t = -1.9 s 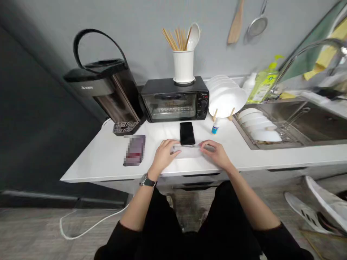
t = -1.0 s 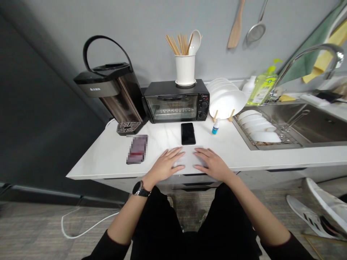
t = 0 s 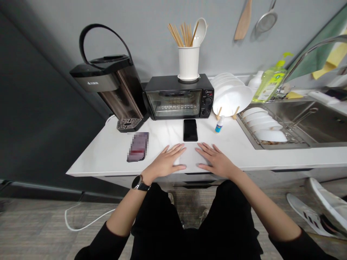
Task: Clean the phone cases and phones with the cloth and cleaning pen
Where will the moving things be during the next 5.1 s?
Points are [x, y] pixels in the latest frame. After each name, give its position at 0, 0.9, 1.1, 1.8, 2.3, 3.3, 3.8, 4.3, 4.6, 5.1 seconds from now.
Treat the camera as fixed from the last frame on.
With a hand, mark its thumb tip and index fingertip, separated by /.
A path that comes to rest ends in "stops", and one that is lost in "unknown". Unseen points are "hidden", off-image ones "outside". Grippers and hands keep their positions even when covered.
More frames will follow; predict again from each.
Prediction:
small blue and white spray bottle: [219, 125] [204, 151] [202, 183] [210, 195] [224, 177] hidden hidden [208, 174] [227, 129] [227, 124]
left hand: [186, 168]/[188, 149] [186, 165]/[186, 145] [198, 179]/[196, 173] [190, 197]/[176, 196] [170, 150]/[168, 159] [205, 187]/[188, 187] [214, 186]/[197, 190] [210, 174]/[202, 177] [197, 152]/[195, 153] [196, 133]/[186, 128]
right hand: [199, 166]/[195, 149] [201, 155]/[201, 157] [193, 186]/[192, 178] [212, 198]/[213, 190] [220, 166]/[213, 156] [201, 188]/[189, 177] [206, 188]/[196, 177] [206, 176]/[200, 166] [221, 133]/[227, 119] [228, 126]/[243, 113]

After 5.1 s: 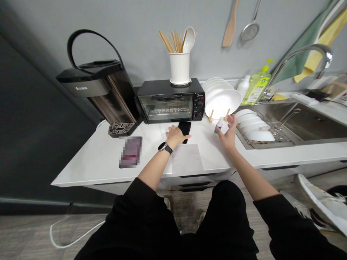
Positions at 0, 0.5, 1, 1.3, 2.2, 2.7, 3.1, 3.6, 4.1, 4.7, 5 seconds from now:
black smartphone: [185, 130] [181, 129] [184, 131] [184, 131] [186, 131] [180, 123] [181, 124] [181, 125] [183, 124] [176, 123] [166, 119]
left hand: [190, 135]/[180, 131] [179, 140]/[174, 130] [183, 141]/[178, 129] [183, 141]/[179, 128] [183, 141]/[179, 127] [180, 133]/[173, 120] [182, 133]/[175, 120] [182, 135]/[176, 117] [184, 134]/[178, 120] [182, 131]/[173, 116] [175, 125]/[168, 111]
right hand: [220, 128]/[233, 115] [192, 126]/[189, 123] [189, 119]/[185, 124] [191, 119]/[186, 124] [192, 118]/[187, 123] [189, 118]/[185, 121] [190, 119]/[187, 123] [189, 120]/[187, 123] [187, 121]/[190, 116] [192, 125]/[187, 117] [195, 126]/[190, 120]

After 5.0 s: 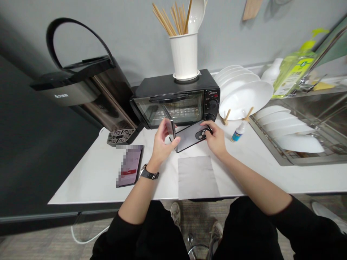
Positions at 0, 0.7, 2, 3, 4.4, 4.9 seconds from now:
gray cleaning cloth: [197, 176] [197, 176] [197, 176] [196, 160] [213, 158] [186, 165]
black smartphone: [169, 128] [177, 132] [177, 142] stops
translucent black-edged phone case: [191, 136] [200, 140] [179, 162] [203, 170] [198, 164] [200, 165]
left hand: [180, 136]/[171, 117] [178, 141]/[173, 125] [178, 177]/[170, 154] [193, 183]/[188, 152] [193, 180]/[189, 152] [189, 179]/[189, 152]
right hand: [207, 133]/[200, 125] [217, 131]/[210, 126] [202, 159]/[203, 142] [191, 189]/[188, 169] [205, 179]/[209, 165] [181, 191]/[180, 176]

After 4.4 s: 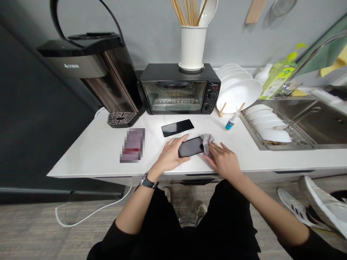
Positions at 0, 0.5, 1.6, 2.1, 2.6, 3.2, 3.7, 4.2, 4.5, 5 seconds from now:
gray cleaning cloth: [207, 143] [184, 148] [208, 142] [186, 148] [190, 143] [204, 140] [194, 145] [181, 148] [204, 142] [180, 148]
left hand: [190, 158]/[189, 135] [186, 158]/[188, 135] [191, 159]/[188, 133] [187, 157]/[187, 134] [186, 157]/[186, 133] [190, 158]/[188, 134] [189, 159]/[188, 134] [183, 158]/[188, 136] [190, 159]/[189, 136] [183, 158]/[187, 135]
right hand: [201, 157]/[204, 147] [180, 166]/[179, 155] [200, 155]/[204, 145] [186, 164]/[185, 154] [183, 155]/[185, 146] [194, 154]/[200, 145] [197, 159]/[195, 152] [180, 159]/[177, 153] [204, 155]/[201, 149] [181, 163]/[177, 155]

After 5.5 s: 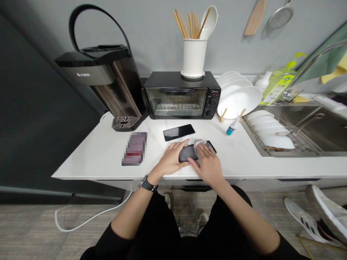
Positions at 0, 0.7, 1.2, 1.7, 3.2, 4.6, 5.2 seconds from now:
gray cleaning cloth: [198, 145] [205, 145] [183, 151] [208, 146] [190, 156] [204, 147] [194, 154]
right hand: [189, 160]/[194, 148] [200, 160]/[205, 148] [181, 167]/[178, 156] [198, 164]/[206, 149] [192, 171]/[189, 161] [196, 164]/[204, 150] [193, 171]/[196, 158]

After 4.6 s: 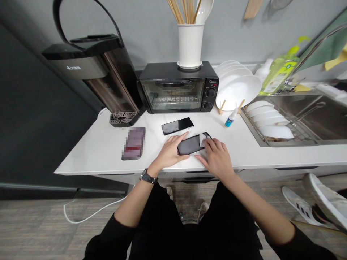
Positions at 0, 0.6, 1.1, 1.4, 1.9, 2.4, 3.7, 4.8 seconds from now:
gray cleaning cloth: [203, 140] [193, 147] [185, 145] [189, 149] [187, 143] [205, 142] [202, 142] [181, 153]
left hand: [191, 157]/[189, 132] [190, 157]/[189, 132] [186, 156]/[189, 133] [190, 158]/[189, 133] [187, 156]/[189, 133] [191, 158]/[190, 133] [191, 157]/[190, 133] [184, 154]/[189, 133]
right hand: [195, 157]/[203, 142] [192, 164]/[195, 151] [176, 160]/[182, 148] [187, 168]/[191, 153] [175, 157]/[184, 145] [199, 158]/[205, 144] [189, 152]/[200, 140] [171, 163]/[178, 149]

